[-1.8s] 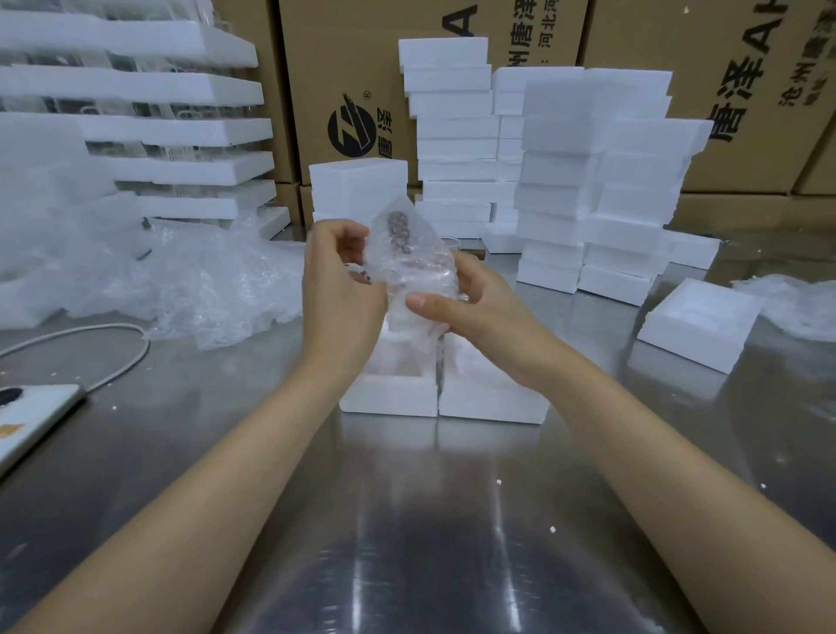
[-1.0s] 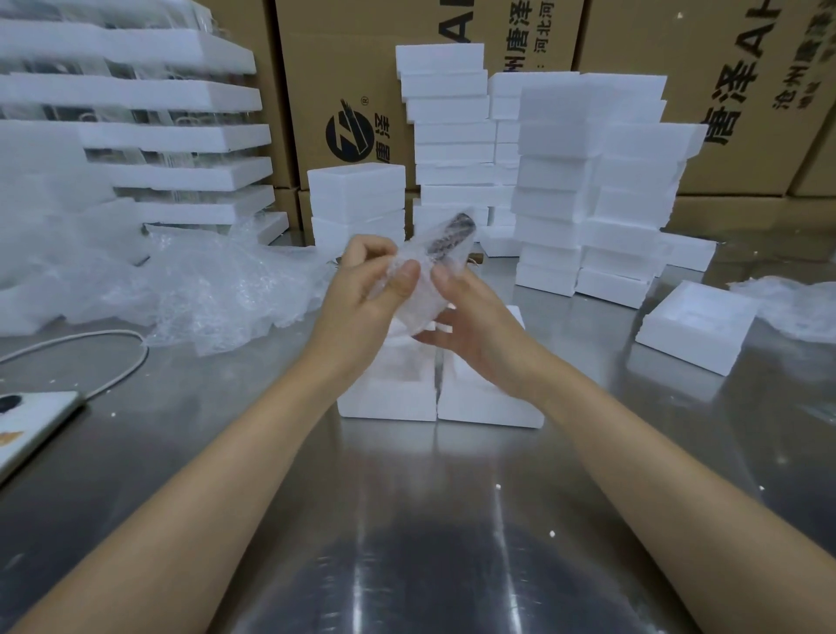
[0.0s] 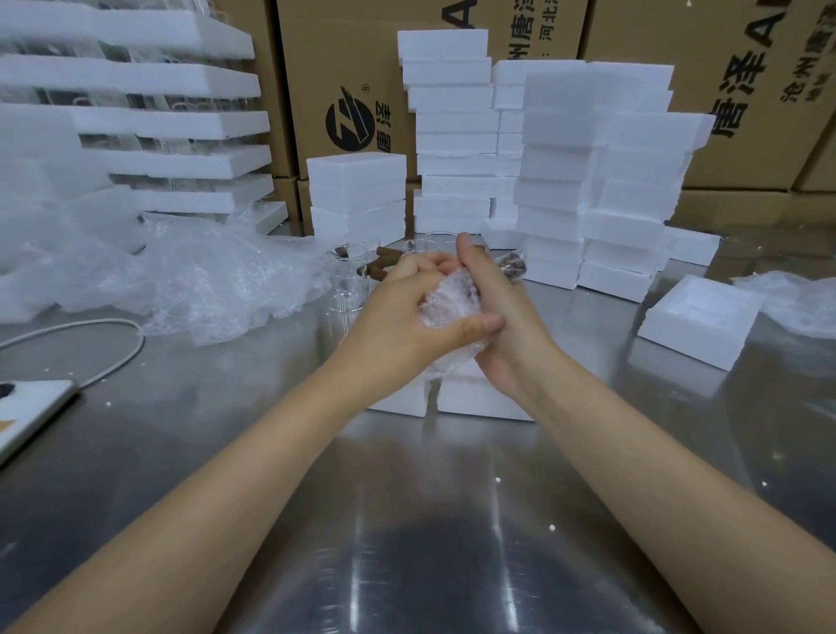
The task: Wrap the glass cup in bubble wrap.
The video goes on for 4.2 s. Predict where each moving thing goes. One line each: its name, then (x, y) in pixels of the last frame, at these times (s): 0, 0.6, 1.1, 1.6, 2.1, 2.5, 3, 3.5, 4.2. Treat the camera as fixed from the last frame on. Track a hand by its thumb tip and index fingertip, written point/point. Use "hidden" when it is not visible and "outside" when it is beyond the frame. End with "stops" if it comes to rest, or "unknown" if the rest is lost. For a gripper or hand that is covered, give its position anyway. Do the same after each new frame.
bubble-wrapped glass cup: (453, 307) (450, 314) (465, 308) (468, 292) (453, 306) (422, 281) (444, 287) (432, 288) (424, 298)
left hand: (503, 320)/(482, 298) (424, 270)/(441, 217) (452, 261)/(470, 255) (390, 220)/(414, 227) (420, 291)/(435, 302) (385, 248)/(393, 253) (425, 273)/(423, 229) (420, 280)/(422, 249) (392, 285)/(393, 281)
right hand: (454, 238)/(428, 267) (449, 236)/(415, 267) (476, 250)/(440, 261) (490, 243)/(461, 249) (496, 210)/(442, 229) (416, 265)/(392, 272) (441, 317)/(411, 285) (429, 309)/(399, 282) (400, 324)/(386, 257)

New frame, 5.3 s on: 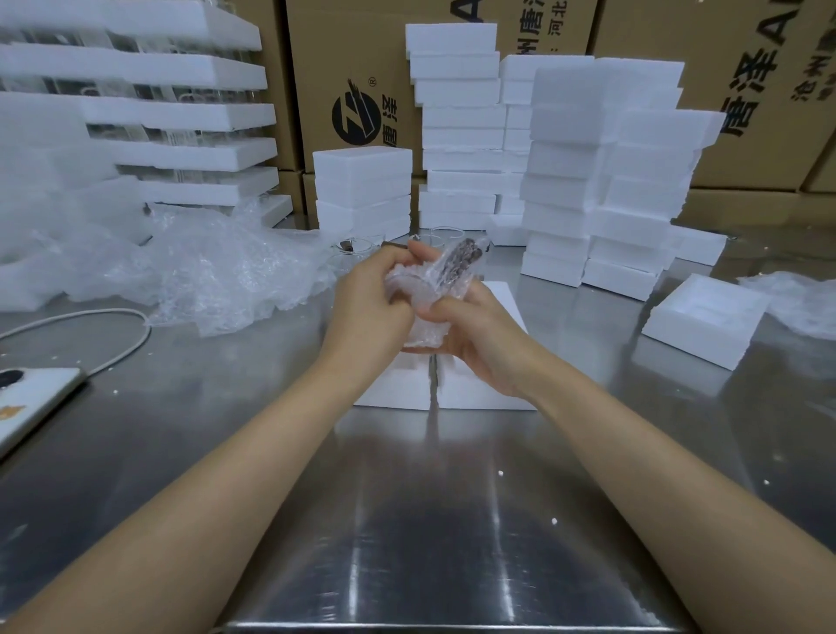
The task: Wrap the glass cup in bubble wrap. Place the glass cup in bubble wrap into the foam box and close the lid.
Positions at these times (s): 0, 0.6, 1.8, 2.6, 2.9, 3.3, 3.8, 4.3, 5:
bubble-wrapped glass cup: (430, 288) (444, 276) (441, 274) (411, 306) (407, 305) (414, 304) (393, 311) (389, 313) (403, 308)
white foam box base: (400, 379) (400, 379) (400, 379) (388, 365) (393, 365) (399, 373) (386, 354) (405, 347) (409, 343)
white foam box lid: (478, 379) (478, 379) (478, 379) (478, 379) (478, 379) (478, 379) (478, 379) (510, 385) (553, 375)
left hand: (406, 300)/(437, 263) (460, 317)/(446, 274) (444, 266)/(433, 209) (415, 311)/(418, 255) (416, 316)/(403, 280) (415, 311)/(403, 287) (376, 256)/(391, 261) (364, 298)/(335, 339) (395, 325)/(394, 331)
right hand: (420, 311)/(403, 245) (449, 252)/(407, 255) (447, 255)/(428, 248) (424, 344)/(408, 325) (420, 347)/(409, 335) (423, 346)/(410, 336) (420, 337)/(406, 322) (522, 322)/(507, 292) (486, 314)/(473, 319)

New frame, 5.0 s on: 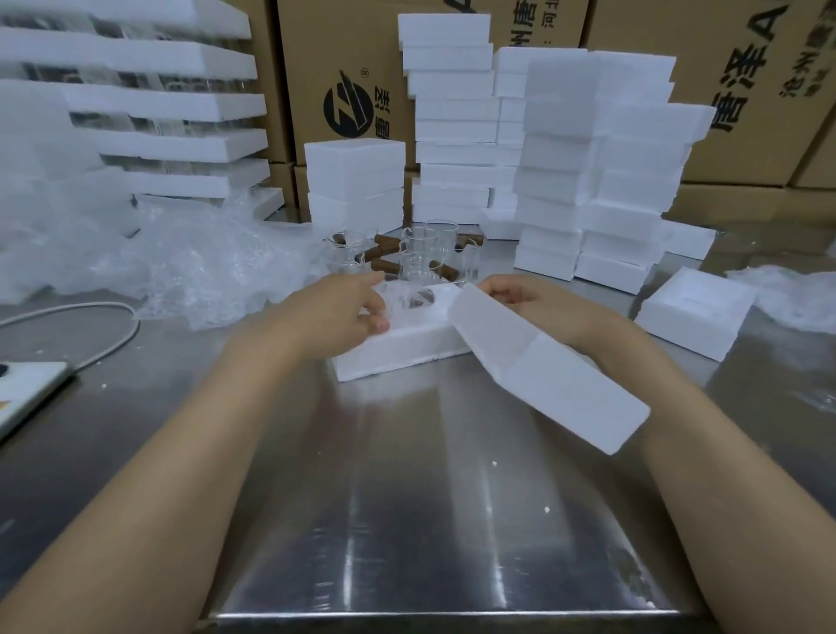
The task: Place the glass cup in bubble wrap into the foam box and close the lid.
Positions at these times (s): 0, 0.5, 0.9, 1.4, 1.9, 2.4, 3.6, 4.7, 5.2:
white foam box base: (402, 335) (408, 334) (409, 334) (422, 330) (418, 342) (418, 342) (423, 337) hidden hidden
white foam box lid: (546, 366) (521, 315) (501, 275) (475, 224) (417, 264) (429, 292) (430, 287) hidden hidden
left hand: (388, 318)/(387, 324) (397, 309)/(377, 267) (403, 308)/(385, 265) (393, 311)/(367, 262) (346, 227)/(363, 245) (364, 262)/(378, 281) (371, 264)/(376, 290) unknown

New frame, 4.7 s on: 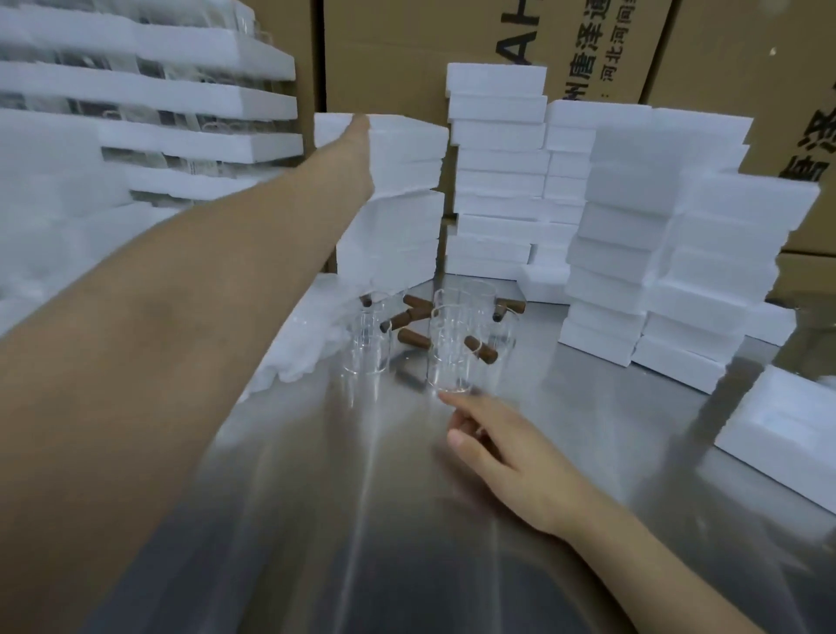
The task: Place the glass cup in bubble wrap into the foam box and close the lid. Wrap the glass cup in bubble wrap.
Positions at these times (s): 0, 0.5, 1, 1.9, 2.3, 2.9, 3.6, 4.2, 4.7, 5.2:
white foam box half: (786, 431) (786, 431) (786, 431) (786, 431) (773, 431) (517, 435) (520, 434) (518, 435) (474, 417) (428, 466)
white foam box half: (647, 150) (647, 150) (647, 150) (647, 150) (647, 150) (647, 150) (640, 148) (708, 42) (558, 317) (522, 355)
right hand: (450, 432)/(431, 391) (437, 451)/(424, 424) (446, 440)/(433, 427) (621, 386)/(613, 364) (674, 443)/(674, 424) (557, 348)/(528, 343) (627, 172)/(660, 122) (653, 58)/(727, 66) (596, 362)/(601, 333) (620, 335)/(563, 325)

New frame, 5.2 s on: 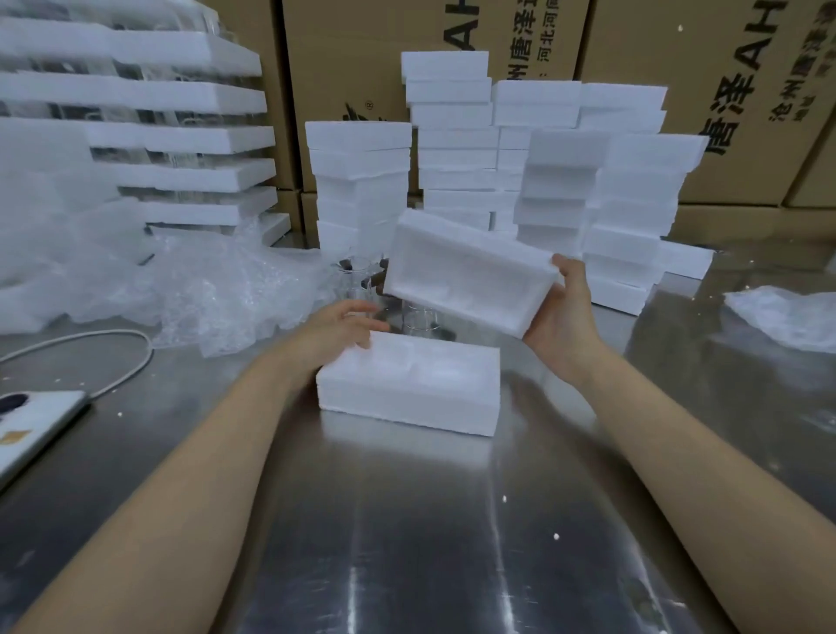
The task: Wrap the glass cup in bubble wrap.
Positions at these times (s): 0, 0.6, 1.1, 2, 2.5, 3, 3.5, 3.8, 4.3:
white foam box half: (410, 382) (412, 410) (446, 396) (429, 391) (428, 393) (423, 393) (432, 370) (436, 377) (436, 377)
white foam box half: (470, 272) (425, 330) (425, 329) (413, 320) stops
glass cup with wooden handle: (421, 318) (421, 318) (421, 318) (421, 318) (412, 271) (441, 245) (417, 246) (399, 235) (418, 252)
left hand: (365, 342)/(380, 312) (376, 315)/(372, 279) (390, 369)/(389, 343) (385, 369)/(377, 350) (381, 370)/(372, 355) (380, 369)/(373, 354) (385, 349)/(392, 318) (420, 274)/(405, 262) (426, 300)/(437, 294)
right hand: (547, 257)/(507, 258) (510, 276)/(487, 278) (474, 367)/(451, 334) (467, 285)/(462, 279) (443, 287)/(443, 298) (481, 264)/(474, 267) (483, 269)/(474, 267) (461, 279)/(450, 269) (434, 313)/(438, 305)

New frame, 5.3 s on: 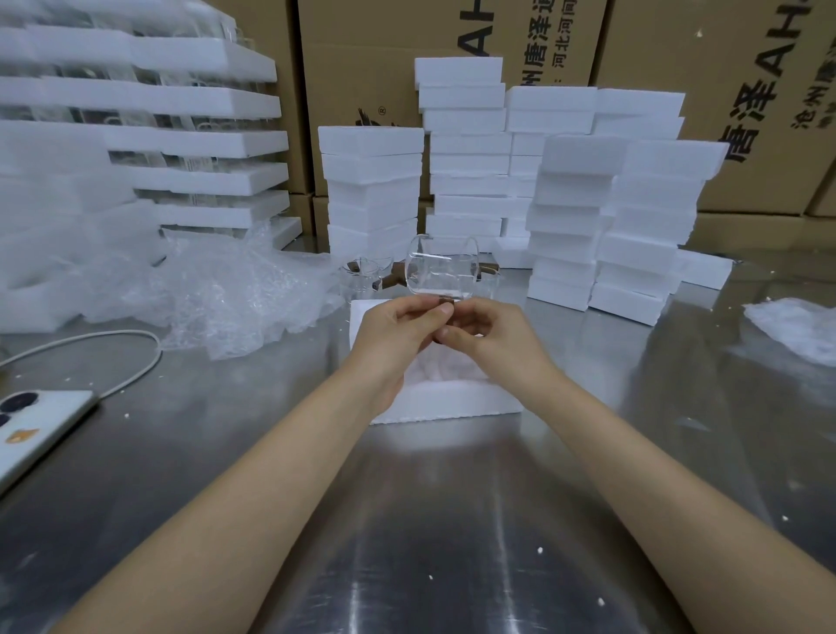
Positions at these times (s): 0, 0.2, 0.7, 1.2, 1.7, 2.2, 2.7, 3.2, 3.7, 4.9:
glass cup with wooden handle: (443, 265) (444, 268) (442, 272) (454, 280) (446, 284) (455, 271) (454, 279) (454, 278) (452, 276) (442, 292)
left hand: (448, 309)/(449, 301) (450, 310)/(447, 304) (453, 312)/(452, 307) (459, 320)/(442, 317) (463, 316)/(448, 309) (457, 315)/(449, 309) (458, 316)/(439, 311) (458, 314)/(437, 312) (436, 305)/(432, 289) (413, 261)/(432, 286)
right hand: (434, 330)/(433, 317) (438, 333)/(428, 315) (448, 336)/(428, 322) (440, 341)/(426, 333) (439, 339)/(427, 328) (441, 335)/(427, 313) (450, 329)/(457, 281) (445, 309)/(444, 288) (464, 285)/(453, 269) (449, 327)/(457, 266)

